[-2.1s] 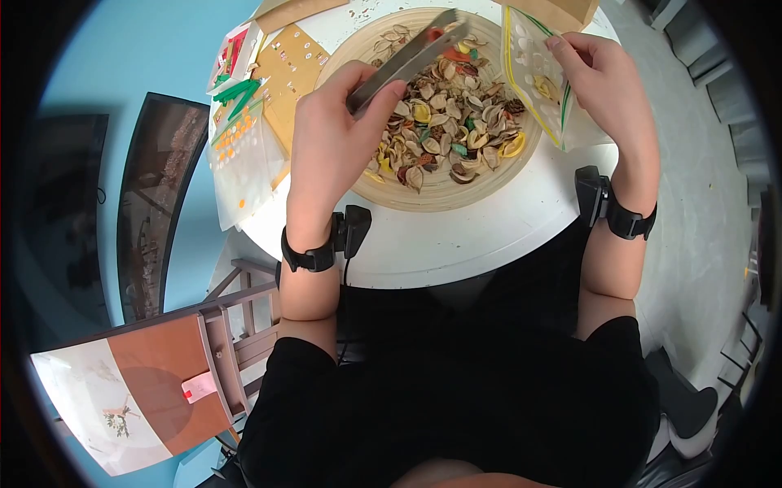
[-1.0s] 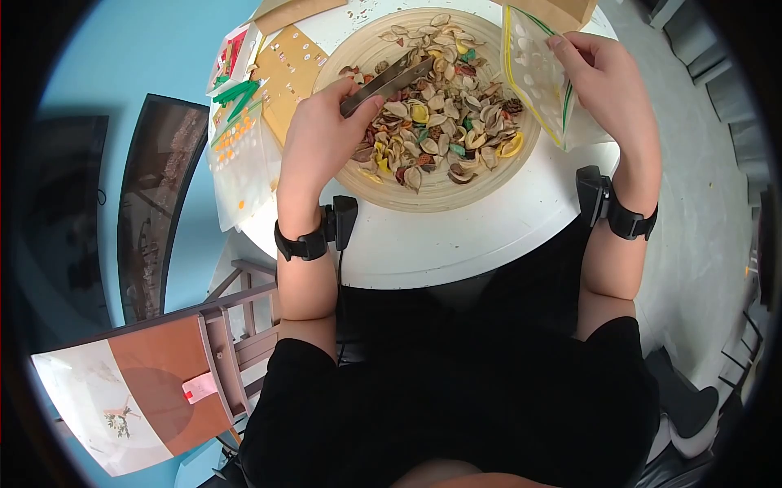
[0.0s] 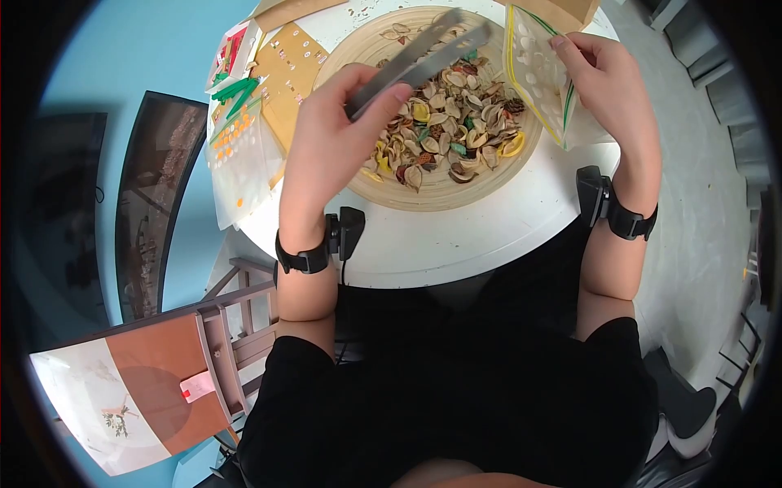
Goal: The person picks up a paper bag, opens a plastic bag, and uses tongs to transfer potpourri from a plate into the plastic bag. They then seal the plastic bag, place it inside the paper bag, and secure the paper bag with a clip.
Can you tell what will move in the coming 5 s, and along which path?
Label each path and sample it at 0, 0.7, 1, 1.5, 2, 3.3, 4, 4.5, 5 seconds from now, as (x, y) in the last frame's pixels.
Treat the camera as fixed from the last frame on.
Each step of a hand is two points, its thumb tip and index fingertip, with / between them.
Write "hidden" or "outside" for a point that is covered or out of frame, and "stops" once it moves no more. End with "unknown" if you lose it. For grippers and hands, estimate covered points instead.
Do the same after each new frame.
metal tongs: (417, 61) (386, 88) (382, 80) (391, 91) (384, 80) (408, 91) (424, 73) (371, 77) (398, 90)
left hand: (405, 89)/(389, 90) (379, 104)/(358, 105) (371, 99)/(355, 104) (382, 108)/(359, 108) (375, 99)/(360, 104) (404, 106)/(381, 103) (414, 99)/(398, 98) (369, 95)/(349, 104) (390, 108)/(372, 102)

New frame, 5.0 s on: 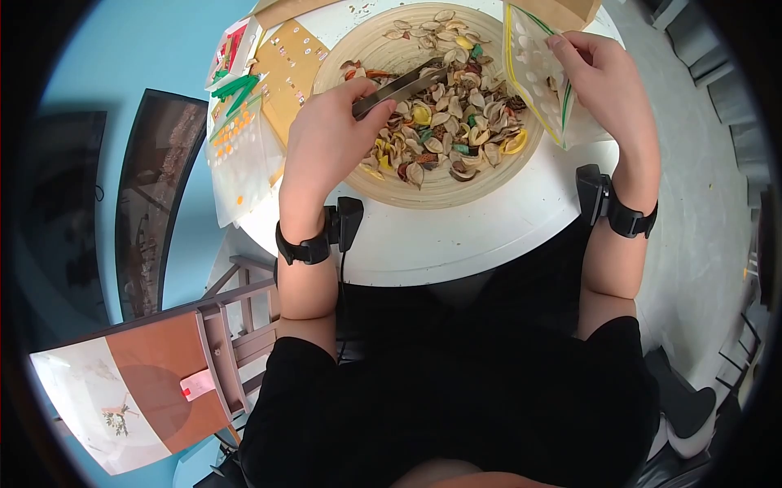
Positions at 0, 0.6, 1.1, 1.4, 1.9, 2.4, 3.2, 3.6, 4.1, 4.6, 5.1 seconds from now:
metal tongs: (400, 87) (439, 71) (319, 97) (374, 100) (387, 65) (376, 50) (393, 83) (383, 67) (372, 85) (395, 94) (427, 62)
left hand: (391, 105)/(374, 99) (420, 93)/(398, 93) (315, 112)/(298, 127) (367, 115)/(347, 119) (378, 90)/(359, 96) (381, 69)/(358, 74) (385, 103)/(363, 101) (375, 92)/(356, 98) (367, 102)/(345, 107) (386, 109)/(371, 110) (413, 91)/(394, 94)

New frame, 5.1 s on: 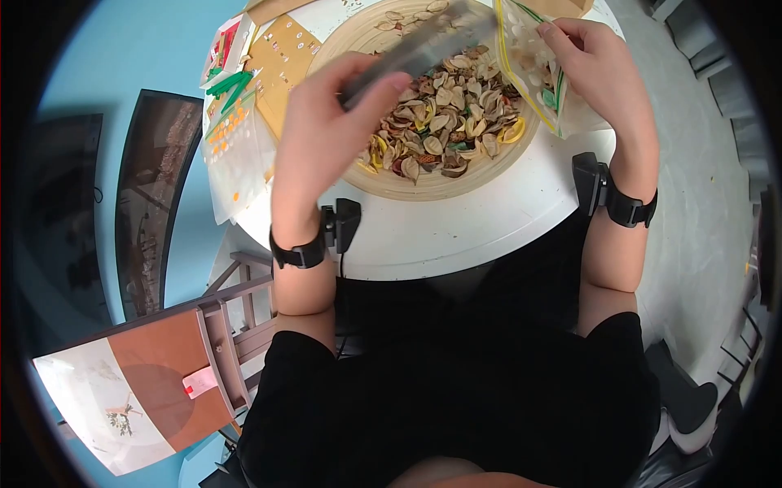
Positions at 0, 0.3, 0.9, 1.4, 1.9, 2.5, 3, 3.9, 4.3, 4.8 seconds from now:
metal tongs: (417, 51) (331, 72) (393, 81) (394, 45) (431, 42) (404, 121) (361, 153) (339, 90) (382, 86) (372, 69)
clear zip bag with yellow-green seal: (539, 66) (543, 69) (539, 69) (538, 68) (547, 62) (564, 71) (552, 66) (543, 61) (535, 60) (532, 60)
left hand: (402, 81)/(384, 85) (327, 86)/(309, 104) (382, 99)/(363, 101) (382, 72)/(362, 78) (420, 64)/(383, 54) (399, 148)/(371, 127) (352, 189)/(325, 172) (334, 104)/(308, 112) (375, 110)/(350, 110) (366, 95)/(348, 99)
right hand: (545, 27)/(550, 33) (558, 29)/(563, 50) (547, 27)/(552, 34) (544, 26)/(550, 32) (557, 22)/(559, 28) (591, 28)/(594, 55) (565, 24)/(562, 31) (556, 22)/(556, 31) (538, 22)/(540, 32) (542, 24)/(544, 33)

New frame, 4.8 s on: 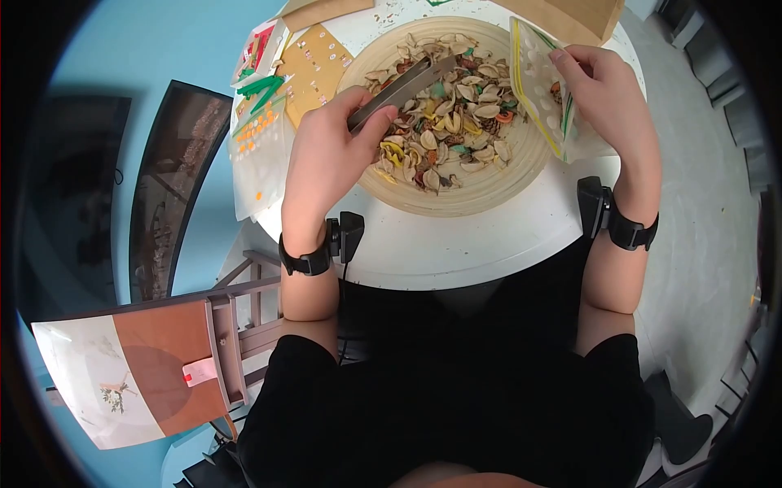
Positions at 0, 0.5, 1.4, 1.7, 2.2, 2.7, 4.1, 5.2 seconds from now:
metal tongs: (401, 89) (403, 73) (413, 108) (408, 86) (419, 79) (424, 104) (437, 113) (397, 85)
left hand: (394, 113)/(377, 114) (398, 105)/(376, 108) (401, 123)/(382, 124) (395, 112)/(382, 115) (413, 113)/(391, 110) (420, 126)/(396, 120) (428, 136)/(404, 128) (393, 106)/(371, 112)

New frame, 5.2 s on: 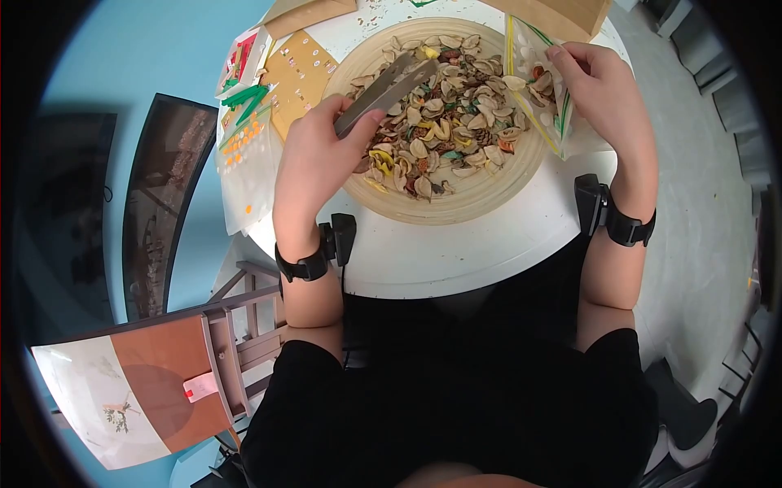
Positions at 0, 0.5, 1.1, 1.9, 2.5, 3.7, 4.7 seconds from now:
metal tongs: (384, 91) (405, 107) (406, 82) (388, 71) (420, 88) (401, 95) (435, 113)
clear zip bag with yellow-green seal: (545, 87) (544, 87) (543, 87) (618, 97) (600, 90) (562, 86) (608, 88)
left hand: (380, 113)/(358, 120) (398, 129)/(376, 125) (401, 113)/(384, 117) (384, 95)/(361, 105) (412, 105)/(384, 100) (392, 116)/(376, 118) (425, 137)/(400, 123)
right hand: (554, 53)/(554, 58) (554, 53)/(553, 58) (552, 49)/(557, 59) (658, 52)/(645, 50) (640, 47)/(622, 47) (594, 38)/(582, 42) (647, 61)/(648, 66)

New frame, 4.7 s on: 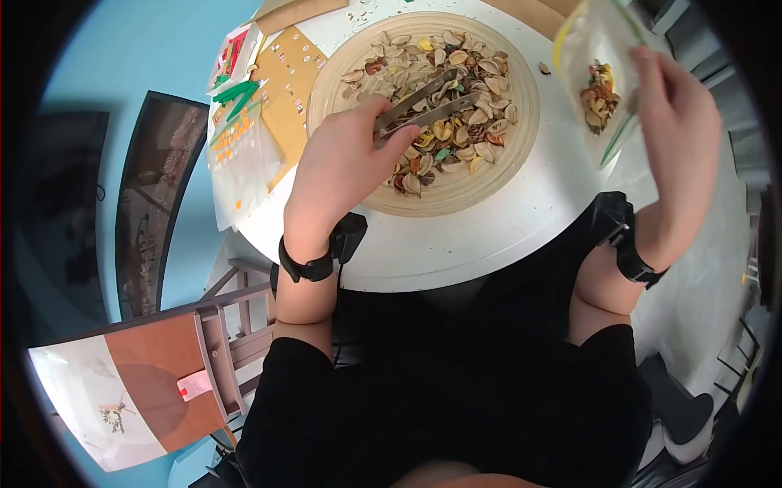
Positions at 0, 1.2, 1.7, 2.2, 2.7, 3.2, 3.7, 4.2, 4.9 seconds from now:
metal tongs: (423, 106) (446, 89) (504, 64) (544, 67) (542, 68) (541, 68) (539, 72) (592, 78) (402, 116)
clear zip bag with yellow-green seal: (599, 81) (565, 104) (641, 104) (677, 130) (674, 140) (670, 136) (671, 135) (653, 126) (563, 76)
left hand: (413, 130)/(388, 117) (427, 120)/(410, 116) (495, 89)/(461, 73) (542, 79)/(510, 64) (542, 76)/(512, 66) (538, 76)/(509, 63) (535, 74)/(508, 59) (580, 100)/(536, 80) (392, 139)/(369, 137)
right hand: (639, 53)/(641, 59) (582, 46)/(591, 58) (683, 73)/(675, 78) (718, 112)/(711, 136) (715, 116)/(707, 143) (711, 110)/(699, 130) (711, 110)/(703, 136) (691, 94)/(686, 112) (578, 17)/(580, 34)

